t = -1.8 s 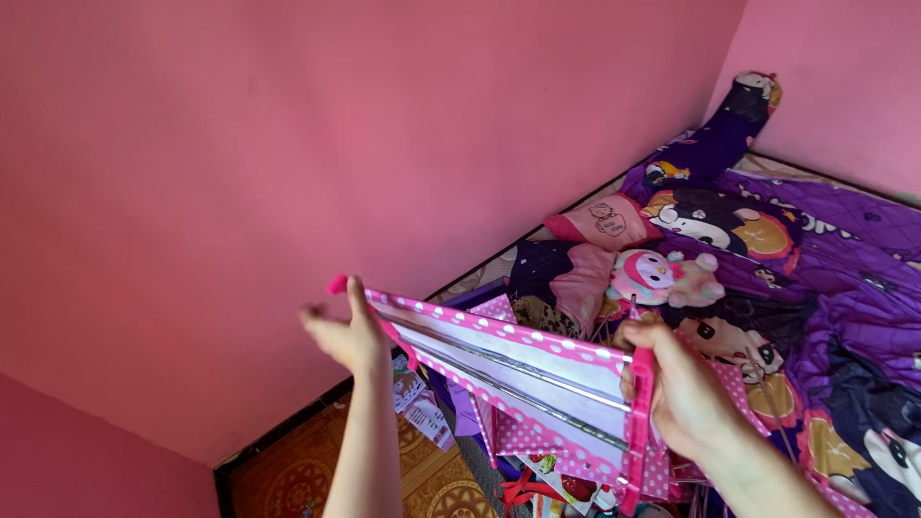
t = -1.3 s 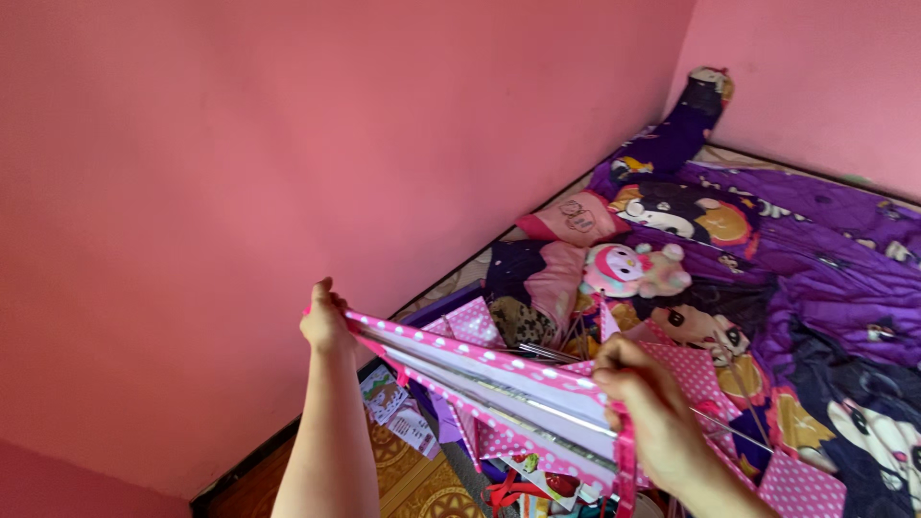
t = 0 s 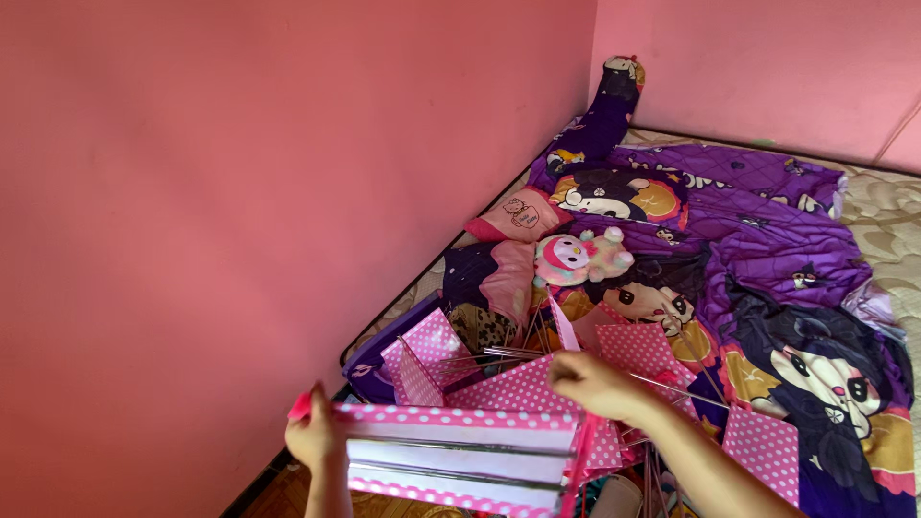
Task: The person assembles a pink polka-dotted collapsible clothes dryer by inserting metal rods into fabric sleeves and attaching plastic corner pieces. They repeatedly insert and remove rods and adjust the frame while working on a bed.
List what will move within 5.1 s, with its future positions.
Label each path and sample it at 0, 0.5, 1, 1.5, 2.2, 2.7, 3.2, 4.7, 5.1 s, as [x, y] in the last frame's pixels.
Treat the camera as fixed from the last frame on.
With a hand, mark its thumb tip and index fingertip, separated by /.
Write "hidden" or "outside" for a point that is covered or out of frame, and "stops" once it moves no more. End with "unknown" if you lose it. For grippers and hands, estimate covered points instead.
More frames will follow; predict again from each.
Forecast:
pink polka-dot fabric shelf panel: [453, 458] [454, 421] [480, 429] [485, 438] [452, 416] [463, 418] [472, 417] [477, 430] [487, 422]
pink plastic side bar: [305, 417] [373, 364] [428, 350] [431, 351] [438, 339] [461, 370] [508, 379] [538, 356] [551, 352]
metal rod: [449, 473] [454, 434] [471, 444] [467, 461] [428, 422] [458, 419] [460, 414] [487, 403] [492, 400]
metal rod: [453, 445] [483, 419] [513, 423] [514, 436] [482, 407] [491, 416] [501, 425] [492, 453] [491, 453]
left hand: [317, 383]/[325, 395] [448, 327]/[428, 351] [463, 345]/[444, 341] [473, 346]/[437, 353] [358, 363]/[370, 361] [444, 365]/[432, 361] [440, 364]/[432, 354] [492, 329]/[478, 337] [496, 335]/[480, 340]
right hand: [555, 390]/[555, 387] [451, 375]/[453, 364] [489, 333]/[487, 323] [496, 336]/[488, 333] [511, 336]/[503, 331] [454, 364]/[449, 341] [445, 367]/[462, 364] [500, 320]/[500, 346] [515, 317]/[518, 347]

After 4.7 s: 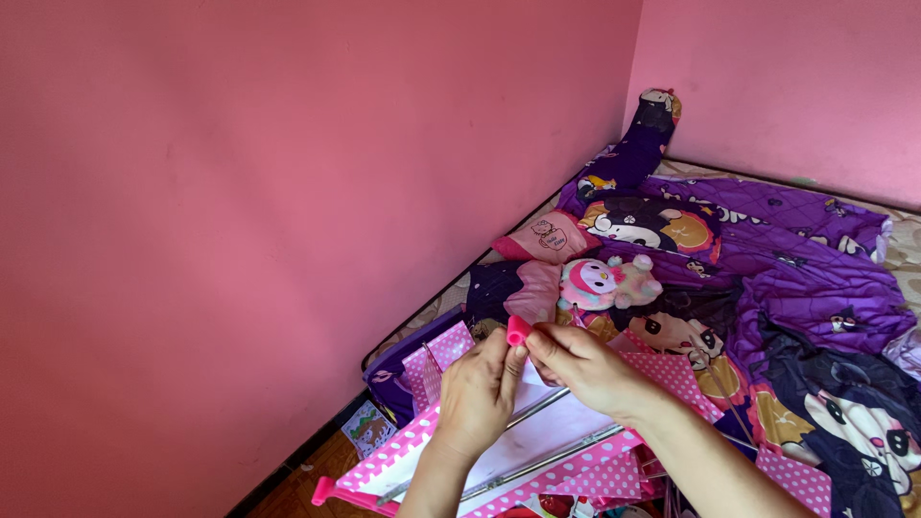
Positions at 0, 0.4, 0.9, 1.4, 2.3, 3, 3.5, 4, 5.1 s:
pink polka-dot fabric shelf panel: [504, 446] [514, 439] [501, 435] [499, 427] [477, 438] [499, 401] [525, 377] [506, 402] [583, 427]
pink plastic side bar: [568, 377] [581, 374] [635, 374] [589, 407] [567, 410] [574, 439] [574, 439] [574, 439] hidden
metal rod: [515, 420] [520, 417] [493, 415] [501, 417] [475, 431] [502, 388] [500, 391] [499, 395] [598, 389]
metal rod: [518, 470] [517, 470] [511, 455] [510, 438] [485, 425] hidden hidden [504, 432] [603, 452]
left hand: [525, 346]/[510, 353] [528, 352]/[511, 356] [486, 348]/[474, 344] [495, 389]/[487, 373] [461, 425]/[451, 419] [497, 343]/[487, 348] [459, 469]/[465, 432] [455, 418]/[459, 417] [446, 357]/[469, 376]
right hand: [532, 339]/[529, 364] [547, 336]/[547, 366] [615, 265]/[592, 300] [545, 322]/[528, 332] [615, 399]/[616, 401] [480, 461]/[496, 407] [539, 350]/[537, 351] [526, 345]/[517, 352] [485, 395]/[494, 388]

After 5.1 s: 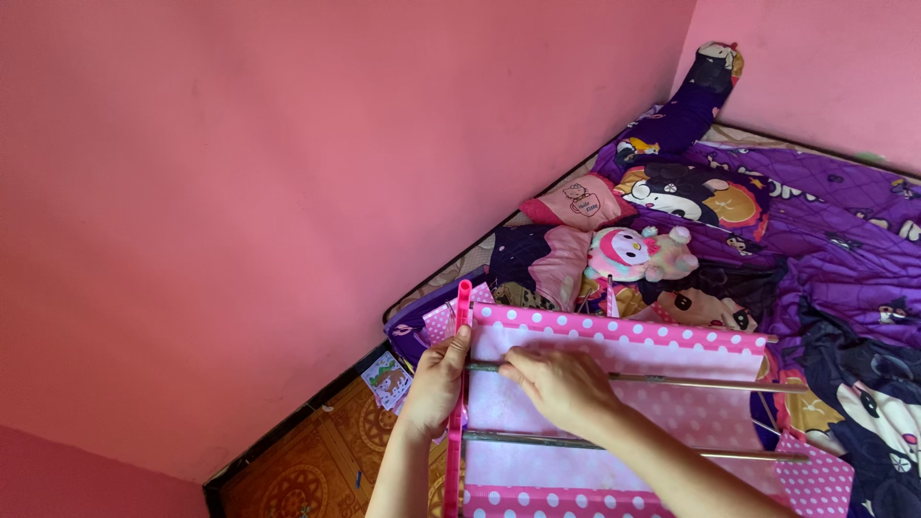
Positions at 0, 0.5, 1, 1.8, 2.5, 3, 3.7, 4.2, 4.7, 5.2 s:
pink polka-dot fabric shelf panel: [612, 417] [597, 433] [614, 407] [607, 411] [610, 416] [566, 383] [566, 357] [593, 354] [517, 351] [414, 370]
metal rod: [633, 378] [626, 404] [643, 376] [650, 399] [654, 404] [653, 422] [612, 372] [640, 396] [603, 354] [597, 395]
metal rod: [633, 448] [612, 473] [636, 444] [607, 449] [609, 457] [558, 414] [583, 364] [602, 382] [522, 380] [429, 382]
left hand: [466, 328]/[488, 351] [472, 332]/[493, 354] [467, 317]/[484, 352] [473, 312]/[488, 334] [474, 317]/[487, 343] [428, 308]/[445, 317] [422, 293]/[445, 324] [445, 317]/[450, 328] [395, 323]/[397, 334] [319, 371]/[324, 391]
right hand: [506, 372]/[515, 365] [509, 370]/[525, 413] [509, 372]/[528, 359] [508, 368]/[535, 372] [509, 365]/[537, 381] [521, 374]/[554, 404] [515, 396]/[528, 375] [513, 375]/[536, 375] [553, 345]/[579, 352] [589, 410]/[575, 403]

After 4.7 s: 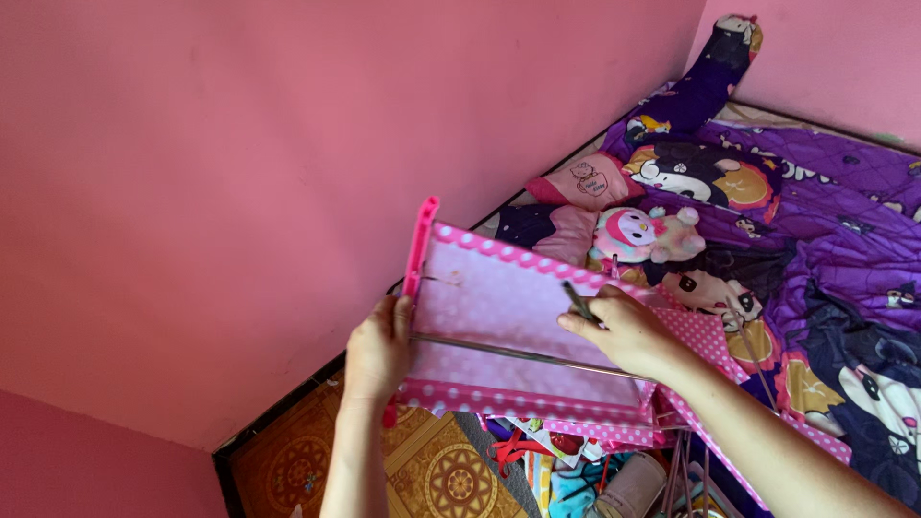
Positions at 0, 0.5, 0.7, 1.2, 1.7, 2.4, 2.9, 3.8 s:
pink polka-dot fabric shelf panel: [525, 328] [421, 345] [430, 353] [486, 343] [613, 319] [636, 346] [665, 327] [641, 341]
metal rod: [612, 334] [602, 374] [603, 361] hidden hidden hidden hidden hidden
metal rod: [530, 357] [436, 358] [447, 361] [490, 357] [638, 343] [642, 382] [685, 367] [659, 382]
left hand: [404, 297]/[404, 309] [326, 344]/[330, 363] [332, 347]/[337, 369] [383, 328]/[387, 339] [437, 302]/[459, 314] [461, 288]/[469, 305] [467, 281]/[470, 304] [474, 287]/[468, 302]
right hand: [562, 323]/[588, 331] [594, 389]/[580, 382] [639, 374]/[588, 353] [565, 303]/[524, 328] [538, 347]/[536, 339] [509, 345]/[540, 375] [525, 341]/[560, 350] [528, 346]/[562, 362]

